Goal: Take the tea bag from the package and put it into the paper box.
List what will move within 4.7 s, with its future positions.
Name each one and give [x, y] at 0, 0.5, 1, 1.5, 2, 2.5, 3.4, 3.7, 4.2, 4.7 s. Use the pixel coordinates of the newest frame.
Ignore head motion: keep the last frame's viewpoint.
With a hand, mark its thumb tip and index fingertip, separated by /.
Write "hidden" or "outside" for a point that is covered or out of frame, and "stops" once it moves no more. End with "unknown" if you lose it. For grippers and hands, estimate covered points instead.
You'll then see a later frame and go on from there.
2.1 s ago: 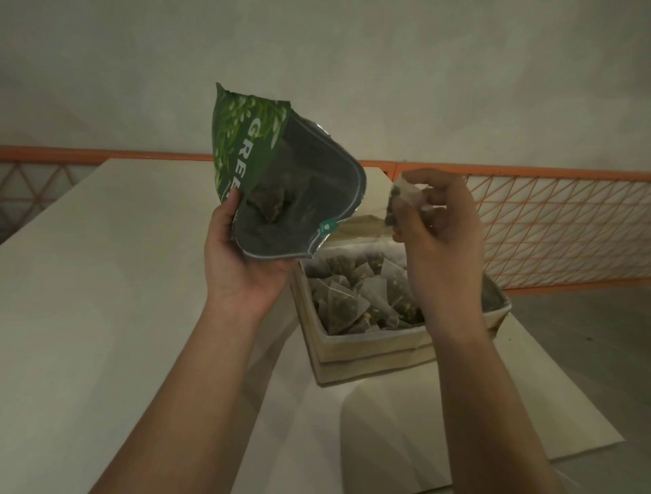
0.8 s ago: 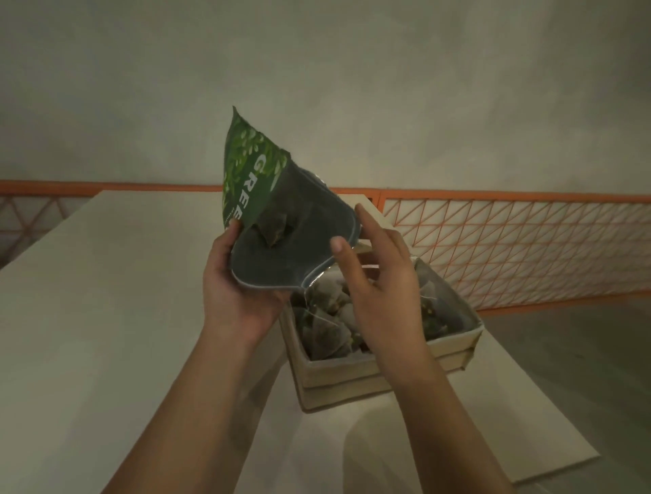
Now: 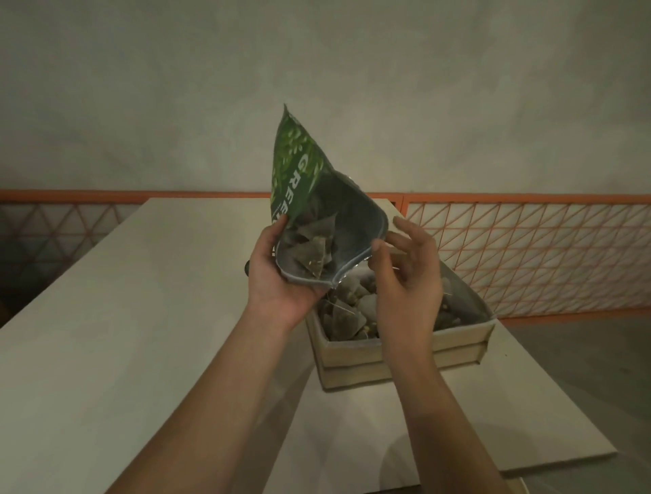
green tea pouch: [318, 204] [327, 203] [316, 207] [326, 208] [332, 204] [329, 205] [325, 209] [327, 209] [327, 208] [337, 214]
pyramid tea bag: [310, 257] [325, 268] [409, 276] [398, 302] hidden hidden hidden hidden hidden hidden
pyramid tea bag: hidden [327, 238] [319, 235] [327, 237] [331, 251] [365, 250] [405, 295] [394, 295] hidden hidden
pyramid tea bag: hidden hidden hidden hidden hidden hidden [331, 234] [333, 234] [334, 237] [336, 246]
left hand: [291, 216]/[325, 210] [299, 226]/[334, 221] [293, 224]/[323, 211] [299, 226]/[329, 215] [306, 230]/[339, 224] [301, 227]/[335, 220] [301, 227]/[328, 216] [303, 227]/[328, 217] [301, 227]/[333, 220] [307, 233]/[337, 228]
right hand: [378, 243]/[391, 221] [326, 271]/[335, 264] [401, 282]/[412, 260] [368, 306]/[386, 345] [327, 253]/[340, 243] [363, 260]/[363, 231] [411, 299]/[398, 274] [379, 298]/[378, 317] [368, 245]/[362, 231] [342, 256]/[343, 243]

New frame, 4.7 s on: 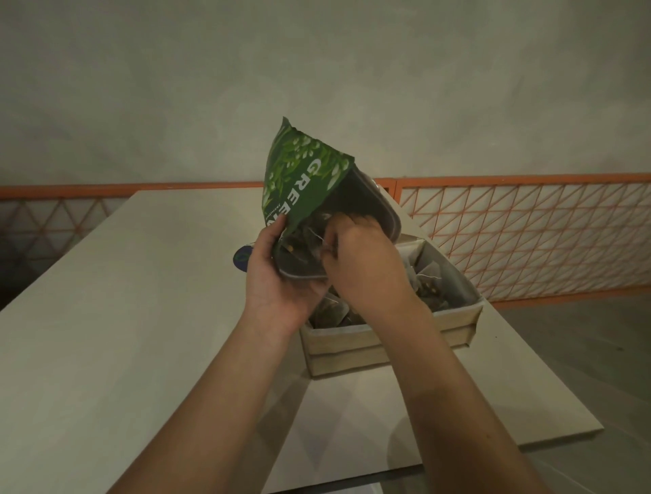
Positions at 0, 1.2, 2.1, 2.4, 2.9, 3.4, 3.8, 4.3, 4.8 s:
green tea pouch: [318, 199] [330, 197] [338, 186] [335, 185] [322, 180] [323, 185] [318, 184] [336, 179] [328, 186]
pyramid tea bag: [319, 232] [437, 292] hidden hidden hidden hidden hidden hidden hidden
pyramid tea bag: hidden [309, 241] [317, 250] [350, 241] [440, 217] [427, 252] hidden hidden hidden
pyramid tea bag: hidden hidden hidden hidden [313, 215] [314, 218] [309, 217] [330, 227] [317, 249]
left hand: [288, 219]/[319, 213] [301, 214]/[332, 203] [306, 213]/[342, 204] [305, 207]/[339, 199] [296, 200]/[323, 188] [298, 203]/[323, 191] [292, 202]/[319, 192] [310, 208]/[341, 199] [299, 213]/[331, 205]
right hand: [325, 242]/[327, 229] [440, 278]/[431, 279] [315, 245]/[331, 247] [343, 244]/[349, 219] [433, 213]/[441, 208] [417, 233]/[413, 247] [425, 215]/[414, 202] [318, 218]/[338, 209] [326, 252]/[329, 246]

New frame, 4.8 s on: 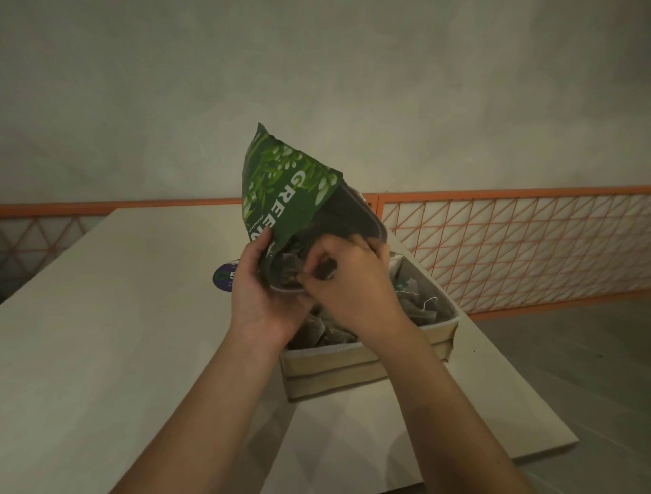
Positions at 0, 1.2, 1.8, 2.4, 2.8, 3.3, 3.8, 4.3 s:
green tea pouch: [302, 206] [276, 206] [289, 197] [294, 202] [300, 201] [286, 202] [295, 203] [293, 204]
pyramid tea bag: [292, 269] [358, 302] hidden hidden hidden hidden hidden hidden
pyramid tea bag: hidden hidden hidden [292, 259] [289, 273] [380, 205] [399, 244] hidden
pyramid tea bag: hidden hidden hidden [294, 236] [297, 244] [288, 244] [305, 251] [304, 252]
left hand: [274, 233]/[306, 225] [248, 227]/[277, 214] [269, 217]/[305, 214] [270, 223]/[311, 219] [274, 228]/[310, 224] [264, 225]/[298, 218] [272, 228]/[300, 219] [269, 228]/[297, 220]
right hand: [301, 272]/[304, 266] [349, 277]/[341, 280] [347, 242]/[350, 210] [329, 259]/[354, 233] [293, 274]/[302, 260] [392, 212]/[384, 209] [404, 240]/[408, 236] [353, 266]/[348, 251]

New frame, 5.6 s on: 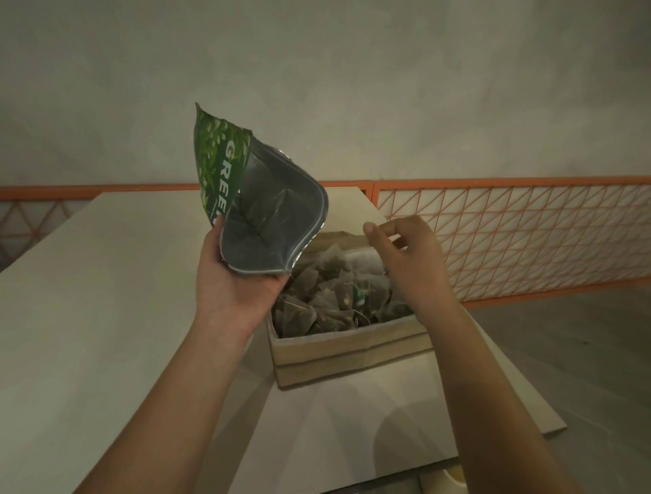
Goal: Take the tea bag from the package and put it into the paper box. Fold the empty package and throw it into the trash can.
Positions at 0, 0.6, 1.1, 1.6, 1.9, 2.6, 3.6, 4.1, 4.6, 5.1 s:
green tea pouch: [252, 194] [251, 192] [243, 181] [199, 195] [181, 195] [86, 214] [87, 249] [121, 285] [115, 318] [113, 313]
left hand: [236, 217]/[263, 203] [233, 215]/[263, 202] [229, 209]/[269, 204] [200, 192]/[194, 200] [109, 170]/[39, 145] outside outside/[14, 312] [56, 336]/[58, 322] [58, 326]/[62, 312] [26, 326]/[47, 316]
right hand: [369, 227]/[373, 242] [355, 265]/[342, 240] [257, 253]/[301, 183] [275, 210]/[264, 202] [265, 158]/[256, 149] [181, 240]/[179, 237] [186, 274]/[179, 307] [178, 303]/[186, 282] [176, 291]/[174, 284] [198, 294]/[186, 286]

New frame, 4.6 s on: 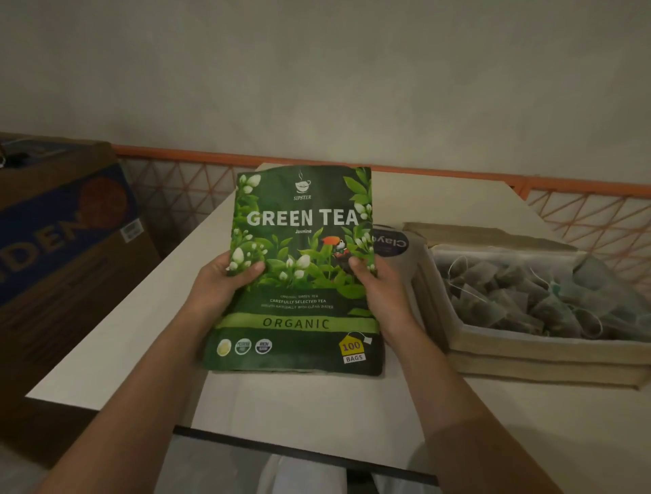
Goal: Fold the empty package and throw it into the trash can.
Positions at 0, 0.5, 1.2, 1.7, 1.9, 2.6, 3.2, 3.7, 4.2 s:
green tea pouch: [300, 269] [298, 265] [296, 251] [320, 266] [310, 276] [301, 241] [358, 103] [371, 105] [372, 75]
left hand: [264, 265]/[264, 255] [241, 260]/[254, 256] [247, 254]/[230, 249] [300, 290]/[289, 261] [303, 276]/[300, 259] [271, 215]/[283, 222] [282, 82]/[318, 114] [343, 111]/[357, 133] [386, 80]/[372, 91]
right hand: [350, 257]/[345, 250] [364, 263]/[358, 254] [383, 233]/[344, 240] [335, 266]/[349, 252] [325, 273]/[342, 250] [341, 245]/[328, 244] [410, 112]/[407, 94] [410, 87]/[403, 77] [412, 32]/[401, 75]

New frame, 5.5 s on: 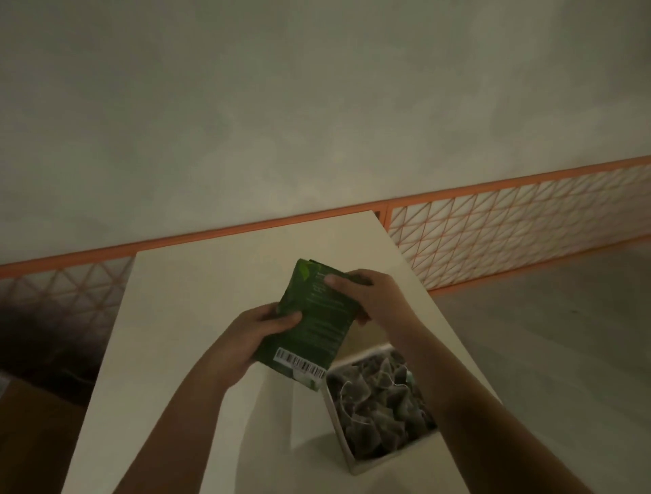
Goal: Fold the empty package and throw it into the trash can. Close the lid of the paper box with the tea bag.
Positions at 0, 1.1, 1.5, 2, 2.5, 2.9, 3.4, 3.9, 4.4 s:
green tea pouch: [313, 321] [597, 285] [604, 303] [563, 341] [543, 380] [507, 399] [466, 418] [515, 416] [515, 416]
left hand: [303, 317]/[304, 310] [545, 292]/[527, 296] [555, 314]/[556, 308] [539, 365]/[541, 363] [538, 399]/[521, 395] [486, 413]/[472, 406] [464, 426]/[451, 420] [489, 407]/[475, 400] [534, 361]/[527, 351]
right hand: [326, 280]/[335, 287] [596, 308]/[582, 306] [605, 317]/[604, 308] [574, 353]/[573, 347] [553, 383]/[555, 374] [506, 399]/[503, 391] [472, 417]/[467, 409] [511, 392]/[501, 392] [552, 345]/[533, 342]

